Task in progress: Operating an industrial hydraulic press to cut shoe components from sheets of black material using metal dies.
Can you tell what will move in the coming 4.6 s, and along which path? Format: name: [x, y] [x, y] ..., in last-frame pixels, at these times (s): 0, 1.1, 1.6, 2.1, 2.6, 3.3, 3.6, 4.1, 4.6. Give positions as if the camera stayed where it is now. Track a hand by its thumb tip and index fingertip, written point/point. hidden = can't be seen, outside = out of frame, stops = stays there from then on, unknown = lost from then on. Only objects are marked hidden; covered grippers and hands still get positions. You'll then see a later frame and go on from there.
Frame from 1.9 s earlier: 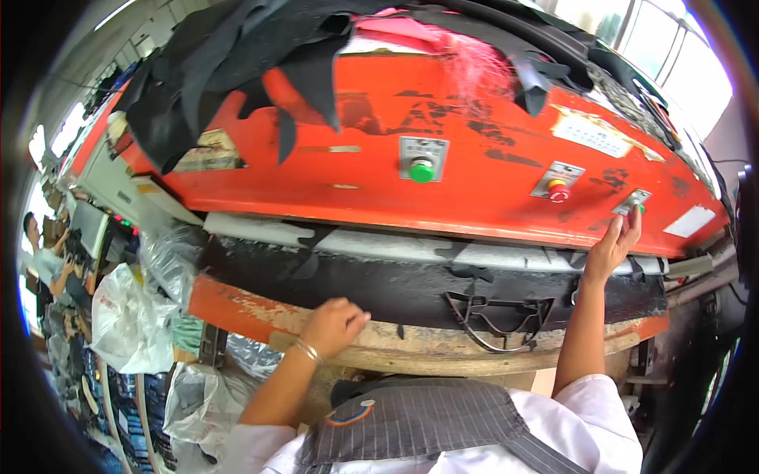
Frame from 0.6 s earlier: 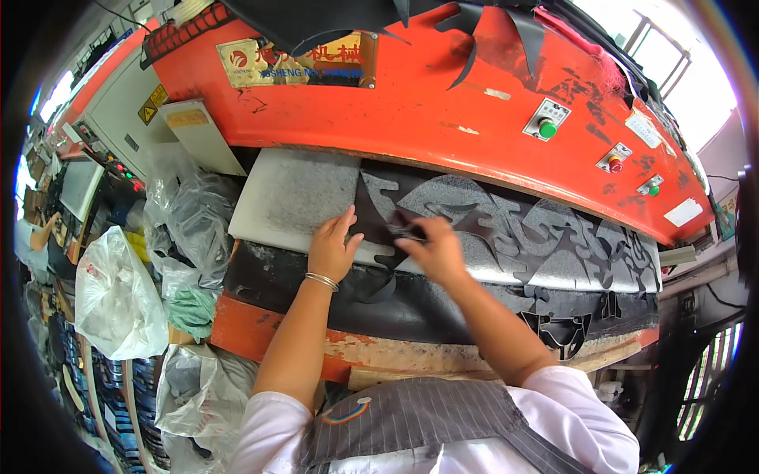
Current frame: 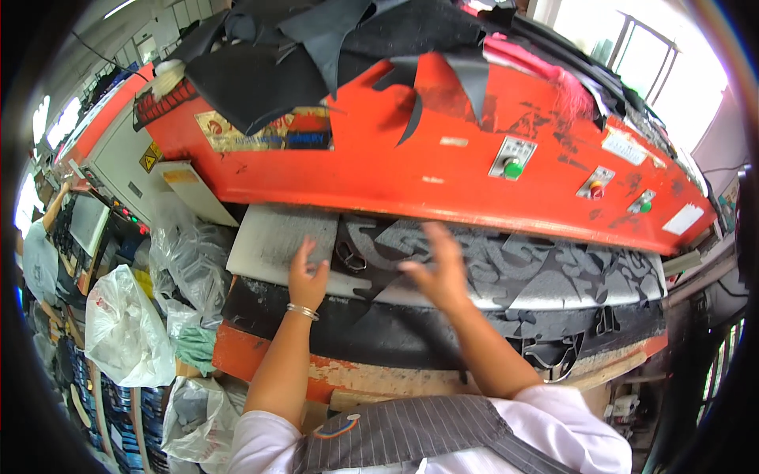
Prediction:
small metal die: [350, 254] hidden [376, 242] [416, 328] [465, 431] [495, 374] [453, 384] stops
black material sheet: [492, 263] [492, 263] [492, 263] [492, 263] [492, 263] [492, 263] [492, 263] [492, 263] [603, 277]
small black cut pieces: hidden hidden hidden hidden [460, 397] outside hidden hidden hidden
left hand: [323, 262]/[304, 235] [432, 340]/[422, 342] [448, 378]/[433, 380] [442, 401]/[440, 392] [478, 403]/[457, 407] outside outside [456, 391]/[445, 401] [440, 397]/[427, 408]
right hand: [404, 268]/[429, 227] [570, 178]/[557, 174] [371, 244]/[392, 237] [419, 284]/[422, 290] [455, 378]/[473, 380] [487, 341]/[481, 330] [514, 283]/[509, 264] [594, 281]/[599, 269] [612, 300]/[614, 298]

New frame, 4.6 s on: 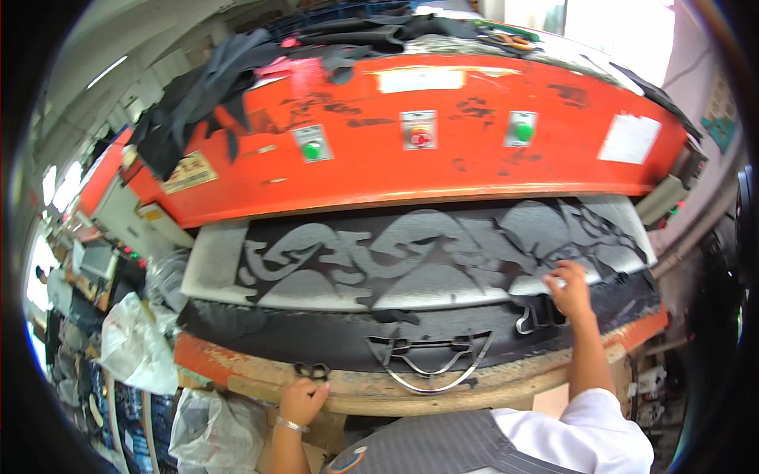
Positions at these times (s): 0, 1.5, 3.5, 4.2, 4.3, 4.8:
large crescent-shaped metal die: [429, 359] [429, 359] [446, 363] [428, 358] [426, 358] [413, 353]
black material sheet: [427, 255] [400, 252] [379, 245] stops
left hand: [327, 389]/[316, 398] [245, 263]/[241, 275] [343, 268]/[332, 249] [306, 287]/[296, 263] [305, 294]/[296, 270] [280, 301]/[275, 280]
right hand: [549, 279]/[554, 276] [509, 262]/[511, 253] [452, 397]/[448, 356] [424, 347]/[424, 322] [438, 348]/[441, 323] [417, 403]/[430, 377]

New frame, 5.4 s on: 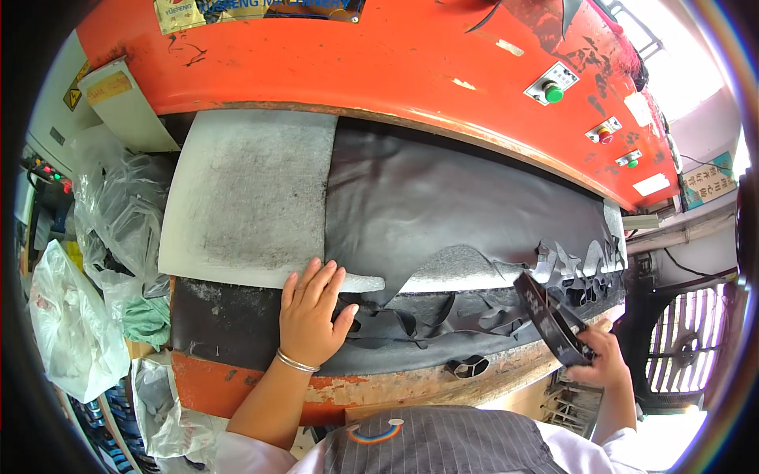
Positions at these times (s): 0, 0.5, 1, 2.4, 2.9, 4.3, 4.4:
large crescent-shaped metal die: [551, 318] [458, 243] [408, 212] [404, 212] [396, 209] hidden hidden
left hand: [352, 307]/[339, 275] [328, 215]/[310, 205] [322, 220]/[315, 227] [324, 216]/[317, 223] [319, 216]/[311, 223] [598, 206]/[580, 213] [551, 253]/[534, 262]
right hand: [565, 380]/[579, 343] [466, 299]/[482, 262] [410, 258]/[423, 222] [435, 252]/[458, 220] [435, 250]/[454, 224] [647, 200]/[655, 193] [620, 221]/[621, 209]

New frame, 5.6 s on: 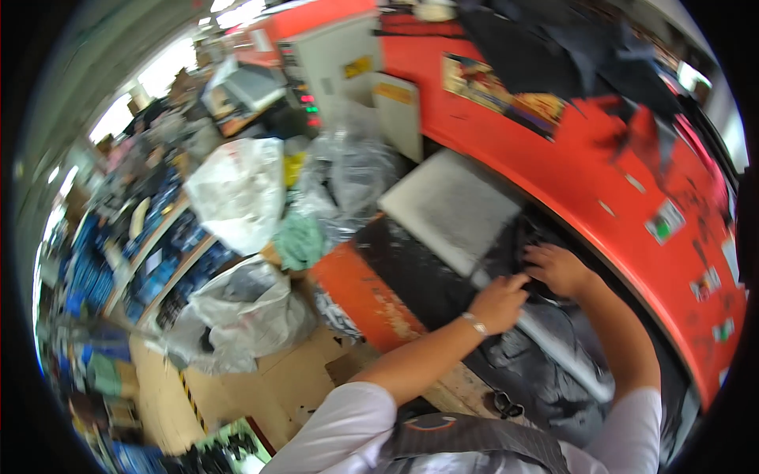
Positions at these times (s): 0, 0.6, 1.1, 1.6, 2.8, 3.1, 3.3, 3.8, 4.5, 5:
large crescent-shaped metal die: [530, 251] [560, 240] [540, 256] [542, 267] [530, 258] hidden hidden hidden [558, 250] [556, 245]
black material sheet: [569, 326] [569, 326] [569, 326] [569, 326] [544, 331] [566, 314] stops
white cutting board: [528, 278] [528, 278] [528, 278] [528, 278] [544, 306] [547, 290] stops
left hand: [520, 312]/[524, 293] [490, 287]/[493, 274] [500, 247]/[503, 234] [492, 243]/[492, 237] [487, 229]/[487, 216] [564, 245]/[564, 237] [625, 246]/[617, 243] [471, 343]/[458, 340] [473, 318]/[463, 315] [543, 219]/[543, 214]
right hand: [539, 279]/[533, 272] [596, 244]/[598, 239] [566, 264]/[567, 263] [563, 316]/[584, 301] [549, 349]/[578, 329] [666, 370]/[669, 361] [715, 346]/[718, 352] [560, 399]/[580, 382] [478, 395]/[482, 377] [482, 355]/[484, 338]

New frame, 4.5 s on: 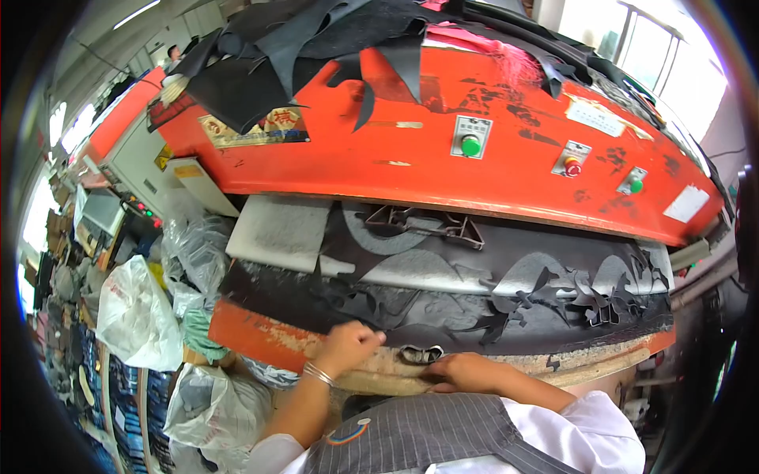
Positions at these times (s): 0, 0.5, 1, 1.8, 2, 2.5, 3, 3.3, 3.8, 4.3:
large crescent-shaped metal die: [423, 225] [426, 215] [424, 225] [501, 223] [501, 223] [501, 229] [504, 229] [512, 234] hidden hidden
black material sheet: [474, 261] [474, 261] [474, 261] [474, 261] [474, 261] [474, 261] [504, 260] [502, 270] stops
white cutting board: [439, 249] [439, 249] [439, 249] [439, 249] [439, 249] [439, 249] [486, 252] [497, 258] stops
left hand: [379, 335]/[370, 336] [401, 199]/[399, 193] [363, 237]/[362, 214] [464, 256]/[459, 239] [463, 256]/[459, 241] [466, 255]/[462, 242] [468, 256]/[463, 241] [454, 207]/[449, 206] [489, 233]/[474, 248] [483, 360]/[476, 360]
right hand: [432, 394]/[426, 375] [404, 366]/[400, 347] [424, 297]/[436, 263] [500, 257]/[490, 211] [495, 261]/[491, 219] [513, 258]/[523, 243] [518, 261]/[527, 240] [623, 195]/[637, 190] [624, 222]/[642, 209] [513, 376]/[518, 357]

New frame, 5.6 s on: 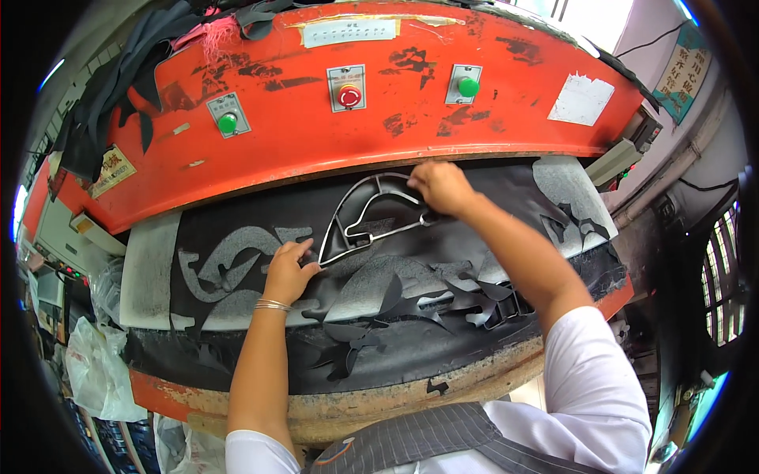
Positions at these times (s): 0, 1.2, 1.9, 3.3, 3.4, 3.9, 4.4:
large crescent-shaped metal die: [374, 217] [378, 216] hidden [383, 263] [387, 269] [561, 358] [511, 254]
left hand: [319, 268]/[312, 245] [316, 252]/[312, 245] [229, 212]/[224, 236] [327, 260]/[318, 256] [327, 259]/[320, 257] [462, 394]/[470, 393] [493, 320]/[476, 305]
right hand: [410, 183]/[417, 181] [431, 243]/[436, 206] [499, 153]/[508, 153] [470, 429]/[454, 413] [487, 426]/[470, 410] [509, 367]/[470, 335] [510, 274]/[510, 212]

